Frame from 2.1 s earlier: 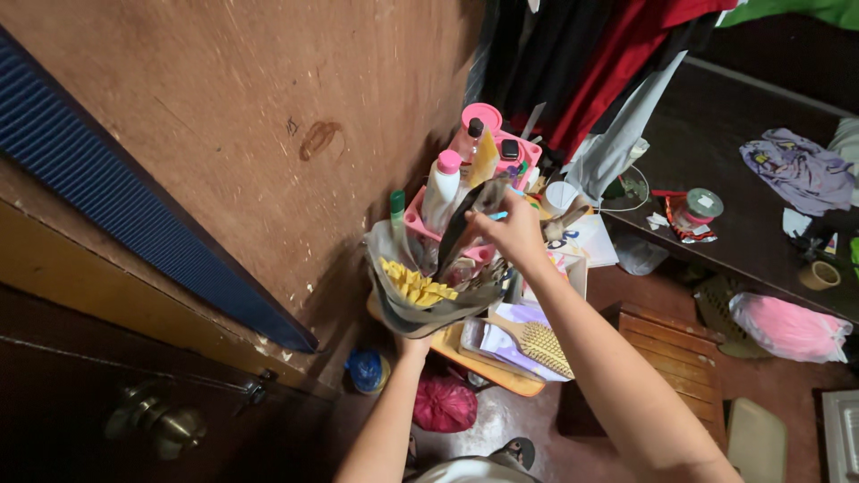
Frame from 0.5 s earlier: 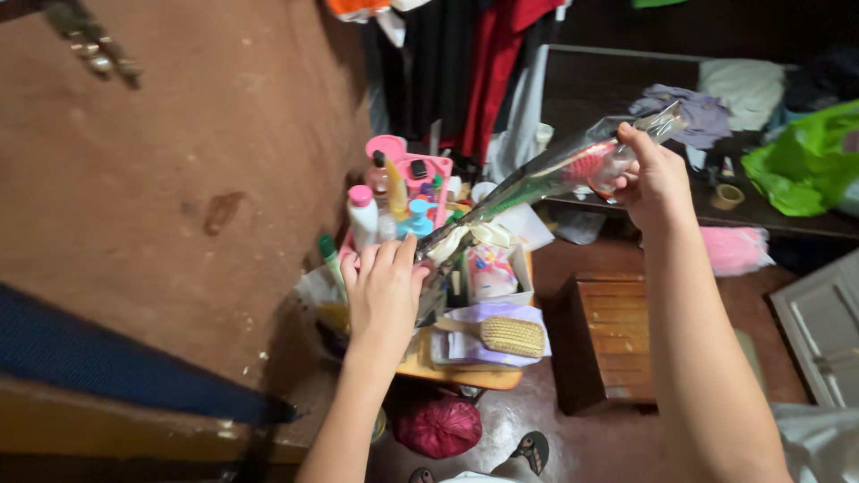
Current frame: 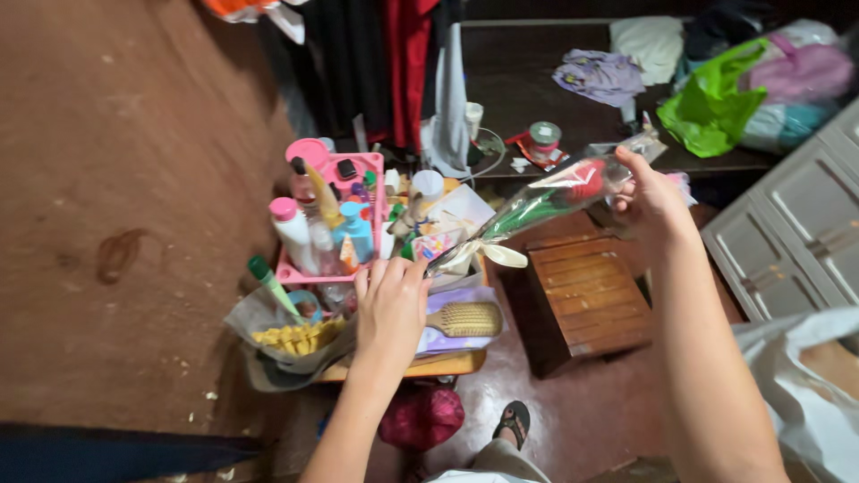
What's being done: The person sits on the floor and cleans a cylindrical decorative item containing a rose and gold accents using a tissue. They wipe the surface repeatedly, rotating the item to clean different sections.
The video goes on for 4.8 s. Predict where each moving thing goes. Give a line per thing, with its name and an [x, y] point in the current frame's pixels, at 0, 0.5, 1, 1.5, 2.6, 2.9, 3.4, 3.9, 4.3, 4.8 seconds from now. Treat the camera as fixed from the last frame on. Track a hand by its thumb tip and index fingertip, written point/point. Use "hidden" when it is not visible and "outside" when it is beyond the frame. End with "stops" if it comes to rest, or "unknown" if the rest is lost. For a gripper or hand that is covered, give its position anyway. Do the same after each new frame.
cellophane-wrapped red rose with ribbon: [530, 211] [582, 251] [628, 255] [641, 266] [612, 289] [608, 299] [606, 305] [610, 302] [500, 201] [500, 201]
left hand: [430, 285]/[424, 261] [499, 294]/[496, 285] [560, 297]/[555, 294] [601, 304]/[598, 304] [597, 313]/[589, 299] [596, 311]/[588, 299] [592, 317]/[587, 310] [595, 323]/[589, 312] [598, 321]/[592, 307] [555, 279]/[542, 266]
right hand: [621, 151]/[620, 168] [686, 211]/[671, 225] [691, 283]/[678, 282] [610, 312]/[600, 314] [590, 314]/[589, 317] [584, 318]/[583, 321] [576, 326]/[577, 331] [578, 328]/[576, 329] [585, 315]/[581, 315] [568, 256]/[560, 258]

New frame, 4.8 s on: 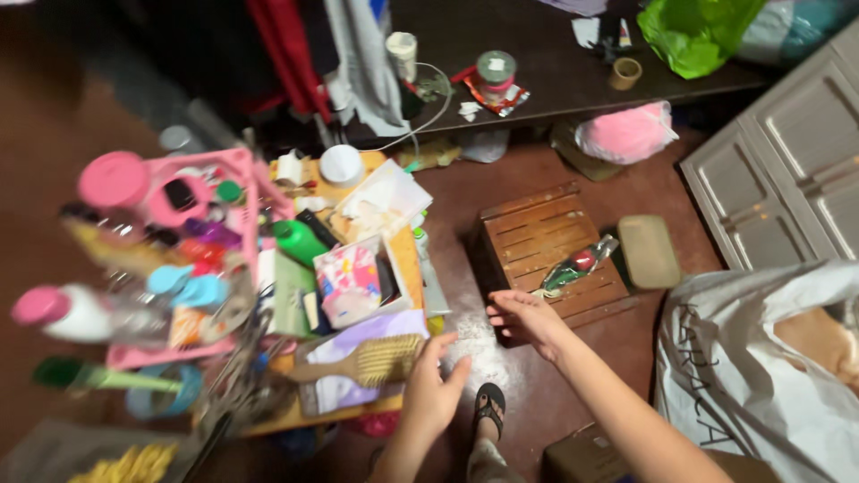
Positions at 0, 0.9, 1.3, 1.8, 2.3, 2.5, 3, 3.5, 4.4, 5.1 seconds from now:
clear tube with rose and gold chocolates: hidden hidden hidden hidden hidden hidden [223, 340] [156, 346] [447, 338] [591, 274]
left hand: [468, 360]/[453, 336] [328, 396]/[310, 371] [274, 430]/[259, 404] outside outside outside outside outside [451, 385]/[392, 322] [593, 316]/[566, 277]
right hand: [501, 298]/[493, 298] [318, 323]/[313, 320] [173, 344]/[172, 333] [221, 356]/[206, 338] [260, 340]/[250, 337] [272, 340]/[259, 343] [240, 336]/[224, 330] [160, 328]/[136, 311] [486, 326]/[441, 285] [628, 271]/[583, 248]

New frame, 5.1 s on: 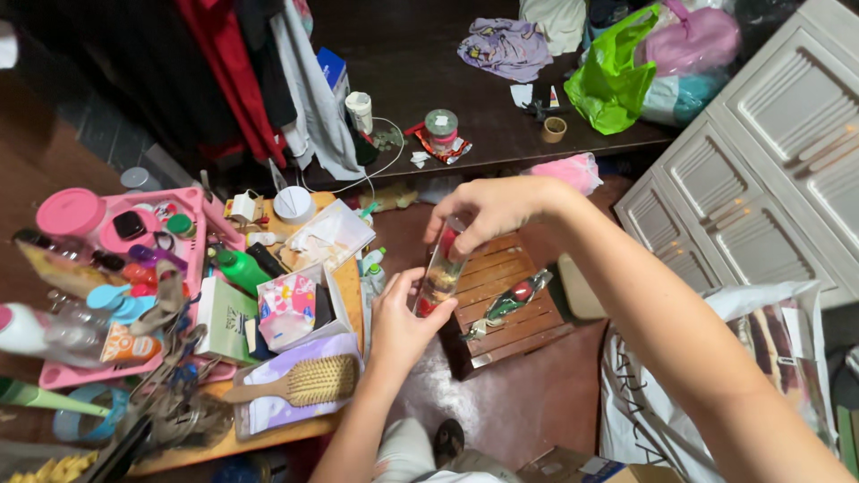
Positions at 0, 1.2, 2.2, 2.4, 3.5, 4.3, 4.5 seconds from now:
clear tube with rose and gold chocolates: [442, 268] [526, 199] [463, 211] [460, 224] [493, 215] [484, 208] [485, 194]
left hand: [452, 303]/[428, 273] [540, 209]/[526, 198] [480, 218]/[466, 213] [473, 225]/[458, 221] [503, 210]/[485, 214] [493, 201]/[476, 207] [492, 185]/[477, 195]
right hand: [458, 261]/[432, 247] [573, 144]/[553, 146] [476, 159]/[463, 167] [461, 163]/[449, 172] [471, 159]/[461, 171] [465, 153]/[454, 166] [458, 145]/[449, 159]

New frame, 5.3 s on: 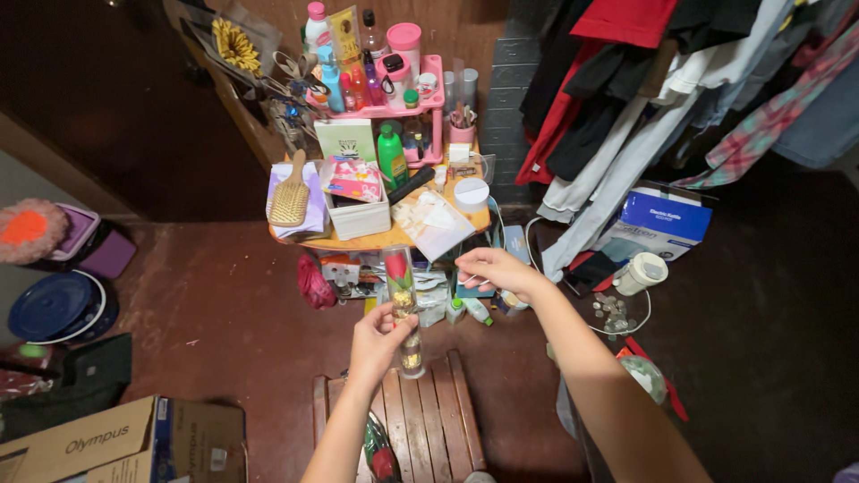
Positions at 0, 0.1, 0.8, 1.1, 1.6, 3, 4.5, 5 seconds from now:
clear tube with rose and gold chocolates: [405, 313] [402, 310] [392, 287] [390, 289] [397, 302] [386, 301] [396, 341] [397, 350]
folded white tissue: [429, 217] [429, 217] [429, 217] [429, 217] [429, 217] [437, 163] [437, 335] [430, 322]
crumpled white tissue: [405, 215] [405, 215] [405, 215] [405, 215] [405, 215] [418, 201] [392, 388] [392, 388]
left hand: [413, 321]/[406, 307] [410, 317]/[403, 304] [400, 295]/[394, 284] [399, 294]/[392, 283] [404, 308]/[400, 297] [392, 308]/[390, 297] [391, 344]/[396, 334] [390, 349]/[400, 339]
right hand: [462, 265]/[458, 269] [459, 262]/[456, 266] [442, 239]/[442, 242] [439, 232]/[440, 226] [434, 213]/[434, 202] [437, 165]/[439, 160] [438, 339]/[435, 333] [430, 325]/[433, 313]

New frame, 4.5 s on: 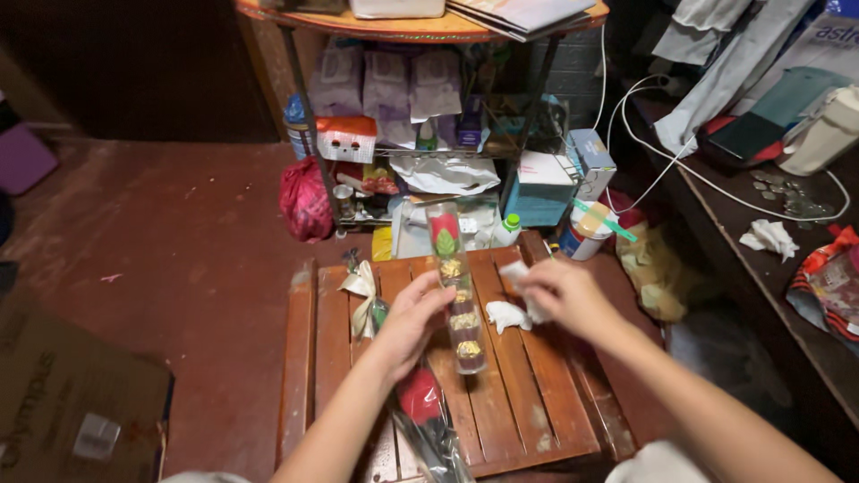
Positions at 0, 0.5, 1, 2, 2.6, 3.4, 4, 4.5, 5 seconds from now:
clear tube with rose and gold chocolates: [456, 288] [462, 303] [446, 303] [460, 308] [411, 283] [438, 298] [464, 311] [454, 305] [452, 301]
folded white tissue: [523, 288] [523, 258] [444, 289] [471, 230] [414, 335] [431, 296] [474, 243] [463, 264] [456, 272]
left hand: [449, 292]/[456, 278] [449, 299]/[465, 283] [430, 287]/[454, 285] [445, 290]/[467, 295] [387, 264]/[417, 275] [409, 276]/[442, 268] [439, 285]/[469, 275] [428, 280]/[462, 271] [425, 275]/[462, 271]
right hand: [529, 293]/[523, 282] [531, 248]/[533, 227] [465, 310]/[454, 285] [500, 261]/[485, 224] [437, 375]/[421, 343] [455, 332]/[443, 294] [494, 266]/[490, 229] [482, 295]/[478, 254] [479, 303]/[473, 263]

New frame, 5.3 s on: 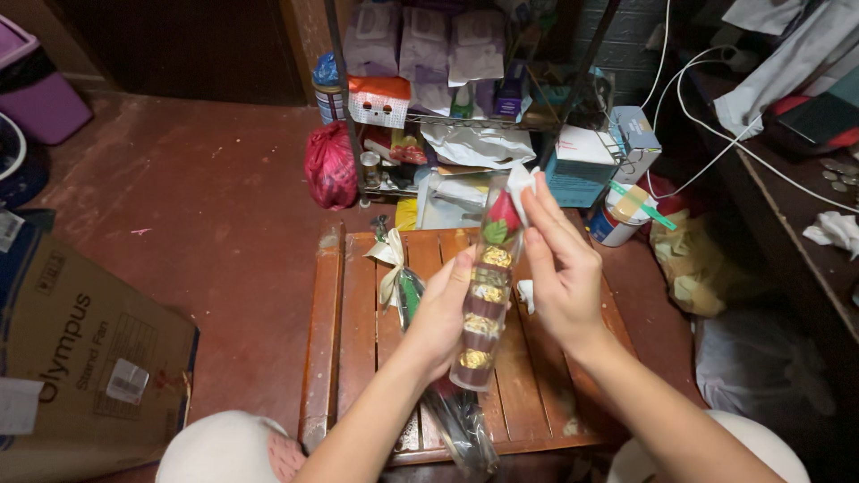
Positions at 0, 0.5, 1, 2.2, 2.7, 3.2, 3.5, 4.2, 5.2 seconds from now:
clear tube with rose and gold chocolates: [489, 284] [453, 267] [479, 285] [477, 276] [478, 275] [434, 247] [455, 258] [476, 276] [443, 245]
folded white tissue: [521, 188] [461, 248] [510, 202] [500, 203] [504, 202] [440, 281] [459, 244] [504, 187] [446, 269]
left hand: [462, 253]/[494, 245] [420, 241]/[448, 238] [474, 258]/[484, 253] [457, 245]/[479, 231] [462, 242]/[486, 234] [404, 216]/[433, 208] [430, 224]/[456, 216] [454, 239]/[489, 244] [410, 217]/[446, 218]
right hand: [529, 232]/[526, 190] [478, 300]/[466, 257] [519, 248]/[516, 203] [512, 257]/[511, 211] [512, 256]/[510, 211] [462, 334]/[448, 290] [479, 300]/[470, 250] [516, 234]/[512, 187] [470, 321]/[452, 280]

